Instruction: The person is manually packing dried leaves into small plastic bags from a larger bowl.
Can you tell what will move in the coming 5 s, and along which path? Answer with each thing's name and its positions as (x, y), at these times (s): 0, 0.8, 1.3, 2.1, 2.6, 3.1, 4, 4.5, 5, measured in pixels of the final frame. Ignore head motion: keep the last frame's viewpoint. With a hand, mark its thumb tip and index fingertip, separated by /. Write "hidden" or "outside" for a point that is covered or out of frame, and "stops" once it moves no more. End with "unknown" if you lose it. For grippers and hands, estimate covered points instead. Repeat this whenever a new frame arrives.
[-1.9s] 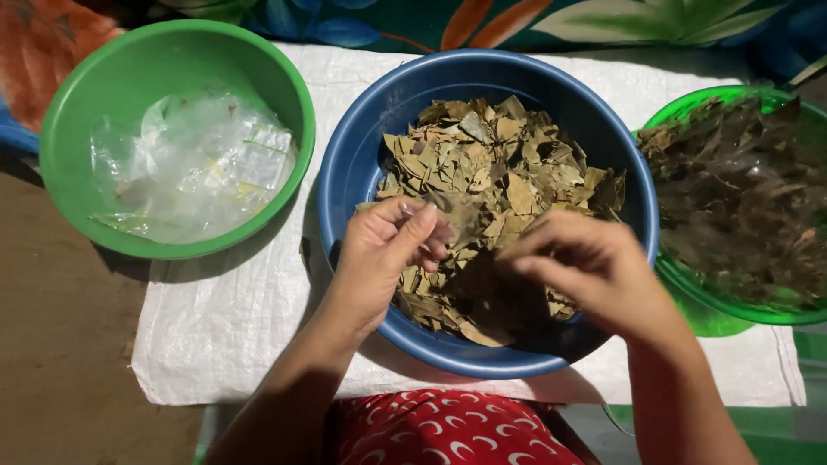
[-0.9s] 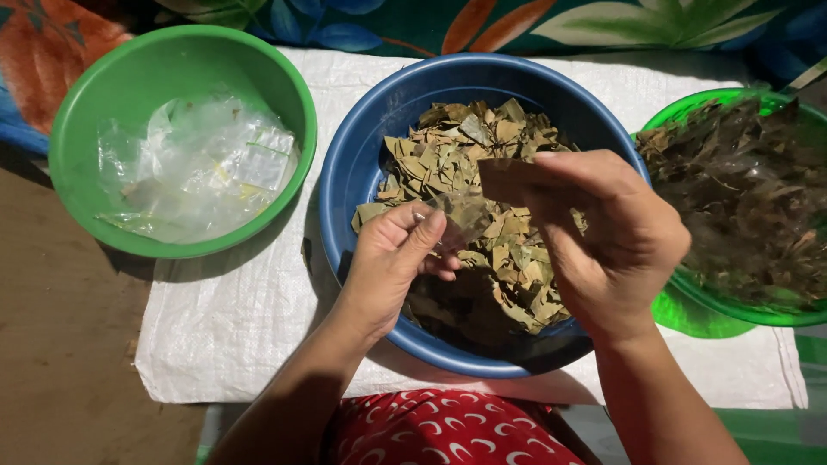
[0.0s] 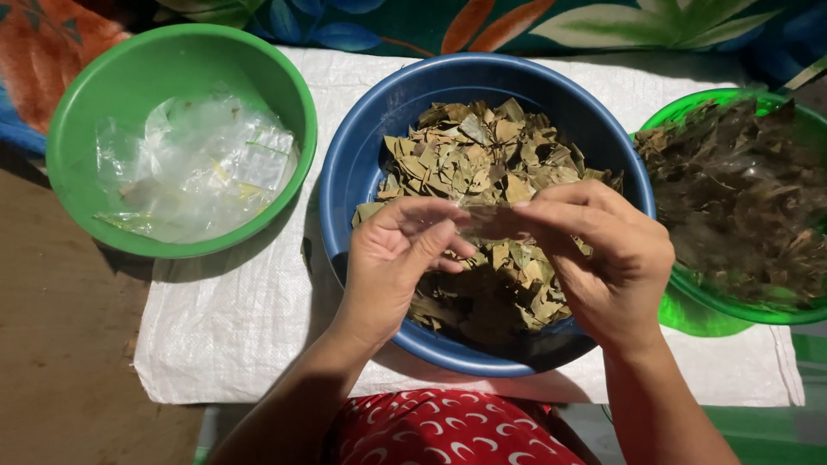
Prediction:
small clear plastic bag: (463, 222) (456, 248) (426, 226) (445, 252) (469, 291) (457, 268) (454, 252) (460, 243) (450, 225)
brown dried leaf: (496, 221) (459, 247) hidden hidden hidden hidden hidden hidden hidden
yellowish dried leaf: hidden hidden hidden (484, 260) (490, 242) (475, 235) (470, 252) (555, 205) (520, 206)
left hand: (452, 235)/(455, 212) (479, 262)/(458, 186) (428, 238)/(428, 222) (444, 264)/(451, 248) (458, 306)/(463, 303) (461, 269)/(469, 254) (449, 255)/(468, 249) (446, 245)/(455, 231) (434, 231)/(452, 229)
right hand: (525, 233)/(524, 207) (491, 246)/(499, 188) (492, 285)/(485, 278) (509, 263)/(503, 253) (523, 242)/(516, 233) (502, 238)/(507, 232) (469, 274)/(469, 237) (555, 213)/(568, 167) (523, 215)/(541, 203)

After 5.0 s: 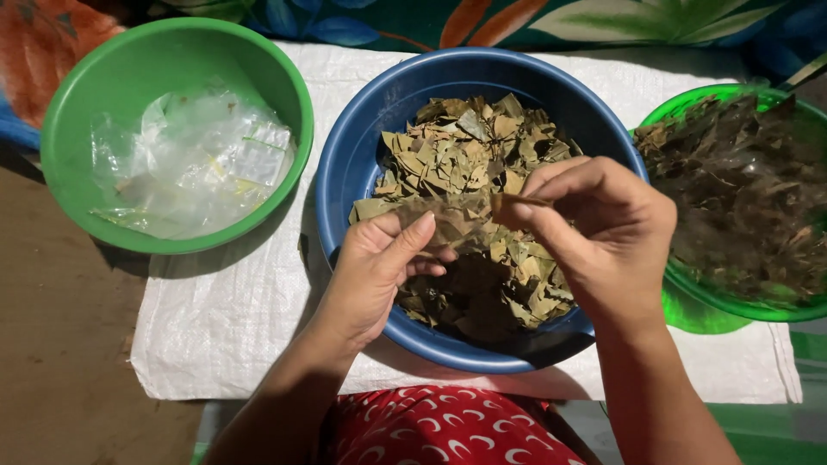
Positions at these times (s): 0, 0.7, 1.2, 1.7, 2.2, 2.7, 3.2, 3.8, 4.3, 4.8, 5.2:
small clear plastic bag: (447, 222) (441, 241) (434, 233) (454, 240) (452, 248) (441, 259) (465, 256) (700, 287) (702, 247) hidden hidden
yellowish dried leaf: (517, 203) (482, 238) (484, 229) (518, 223) (475, 239) (451, 255) hidden hidden hidden hidden hidden
left hand: (432, 228)/(449, 226) (466, 261)/(462, 205) (454, 245)/(450, 191) (447, 235)/(451, 228) (465, 260)/(466, 233) (476, 274)/(467, 201) (473, 265)/(474, 251) (449, 314)/(436, 291) (398, 307)/(436, 289) (415, 312)/(406, 346) (319, 287)/(340, 288)
right hand: (520, 211)/(538, 199) (490, 244)/(501, 227) (506, 234)/(510, 214) (540, 233)/(539, 199) (495, 235)/(506, 226) (476, 262)/(474, 259) (512, 282)/(490, 221) (738, 317)/(739, 303) (689, 271)/(683, 254) (601, 306)/(609, 274) (484, 374)/(480, 349)

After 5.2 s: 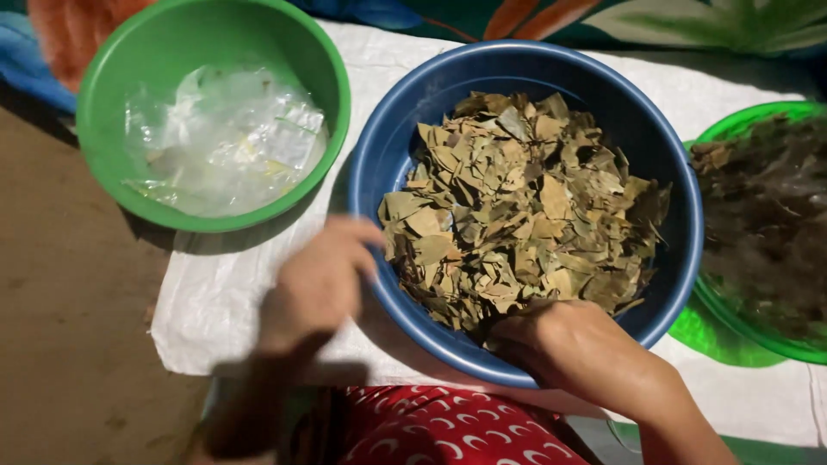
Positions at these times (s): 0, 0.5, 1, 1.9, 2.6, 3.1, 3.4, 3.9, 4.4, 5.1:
small clear plastic bag: hidden hidden (237, 104) (219, 60) (386, 167) (500, 242) (498, 254) (488, 259) (488, 261) (485, 253)
long curved dried leaf: hidden hidden hidden hidden (543, 266) (526, 245) (566, 235) (570, 225) (532, 263) (562, 222)
left hand: (347, 278)/(369, 282) (261, 129)/(249, 91) (243, 111)/(241, 84) (234, 50)/(212, 35) (405, 131)/(387, 123) (505, 250)/(509, 207) (493, 246)/(489, 193) (482, 243)/(488, 226) (498, 261)/(507, 238) (477, 239)/(481, 234)
right hand: (506, 384)/(504, 357) (518, 296)/(506, 282) (522, 294)/(507, 275) (528, 291)/(511, 272) (539, 285)/(547, 280) (518, 266)/(528, 258) (604, 238)/(613, 228) (597, 239)/(609, 220) (538, 278)/(534, 268) (595, 238)/(614, 218)

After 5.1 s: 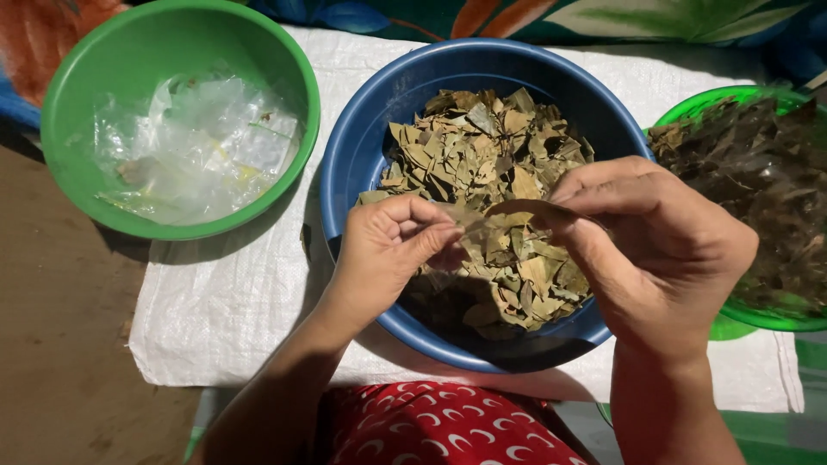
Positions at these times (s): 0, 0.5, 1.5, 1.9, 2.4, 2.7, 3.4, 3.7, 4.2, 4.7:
small clear plastic bag: (459, 245) (461, 259) (458, 265) (450, 248) (452, 244) (450, 243) (456, 228) (453, 220) (452, 220) (464, 232)
long curved dried leaf: (527, 209) (502, 224) (506, 221) (483, 240) (474, 241) hidden hidden hidden hidden hidden
left hand: (451, 232)/(454, 227) (463, 253)/(467, 241) (461, 255)/(468, 230) (468, 252)/(474, 230) (464, 242)/(460, 227) (479, 249)/(469, 231) (449, 241)/(457, 210) (451, 242)/(445, 198) (450, 236)/(453, 199) (458, 241)/(452, 233)
right hand: (559, 223)/(574, 202) (521, 235)/(526, 222) (521, 235)/(533, 220) (495, 264)/(495, 257) (500, 264)/(493, 255) (508, 269)/(484, 244) (548, 288)/(540, 271) (551, 307)/(538, 282) (541, 322)/(521, 302) (563, 212)/(558, 167)

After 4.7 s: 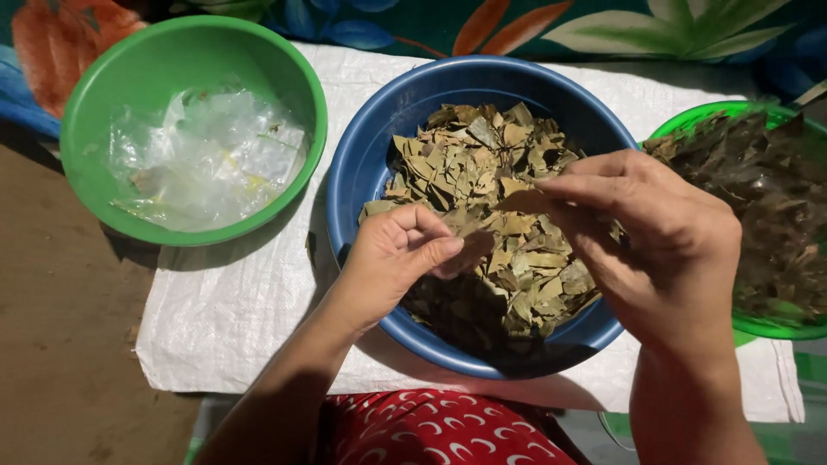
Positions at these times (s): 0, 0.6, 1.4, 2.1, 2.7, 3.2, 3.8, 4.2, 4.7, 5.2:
small clear plastic bag: (461, 243) (466, 253) (460, 249) (482, 234) (462, 216) (467, 218) (464, 232) (462, 227) stops
olive dried leaf piece: (523, 201) (489, 237) (483, 246) hidden hidden hidden hidden hidden hidden hidden
pointed dried leaf: hidden hidden hidden hidden (556, 138) (558, 120) (544, 171) (512, 183) (494, 174) (490, 194)
left hand: (455, 251)/(449, 244) (463, 262)/(464, 245) (479, 253)/(474, 225) (468, 244)/(460, 219) (450, 219)/(446, 188) (453, 216)/(459, 200) (456, 234)/(445, 224) (452, 222)/(447, 211) (445, 223)/(438, 207) (451, 227)/(444, 213)
right hand: (556, 223)/(550, 180) (514, 251)/(489, 225) (510, 246)/(514, 248) (510, 181)/(500, 172) (540, 154)/(539, 167) (552, 136)/(539, 138) (557, 185)/(570, 169) (528, 185)/(555, 166) (503, 182)/(538, 169) (506, 202)/(529, 184)

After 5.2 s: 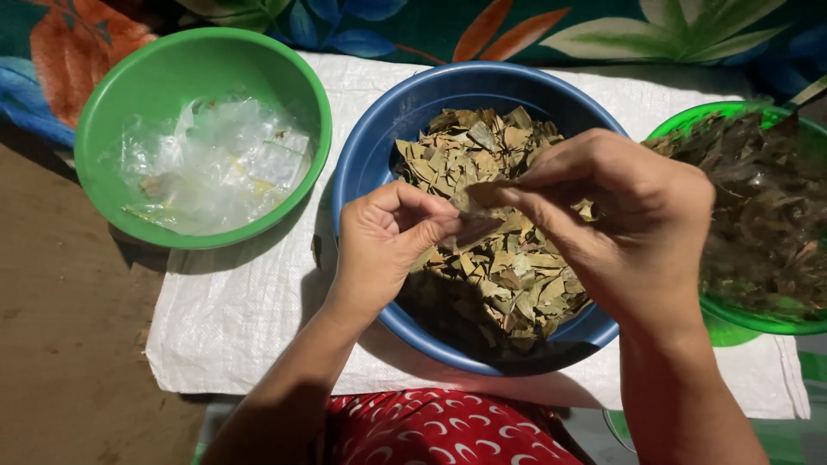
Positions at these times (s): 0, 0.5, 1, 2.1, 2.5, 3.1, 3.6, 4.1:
small clear plastic bag: (465, 225) (463, 229) (455, 226) (436, 218) (449, 223) (449, 225) (479, 240) (487, 269)
pointed dried leaf: (491, 194) (484, 215) (468, 224) hidden hidden hidden hidden hidden
small dried leaf piece: hidden hidden hidden (501, 195) (526, 185) (484, 218) (495, 234) hidden
left hand: (454, 227)/(446, 214) (458, 230)/(449, 210) (477, 241)/(462, 199) (440, 222)/(441, 212) (461, 237)/(457, 200) (464, 241)/(465, 209) (486, 253)/(496, 217) (492, 274)/(517, 247)
right hand: (507, 202)/(529, 184) (512, 209)/(511, 184) (490, 224)/(500, 208) (509, 197)/(513, 191) (534, 185)/(536, 165) (505, 252)/(500, 209) (514, 239)/(528, 235) (498, 270)/(499, 250)

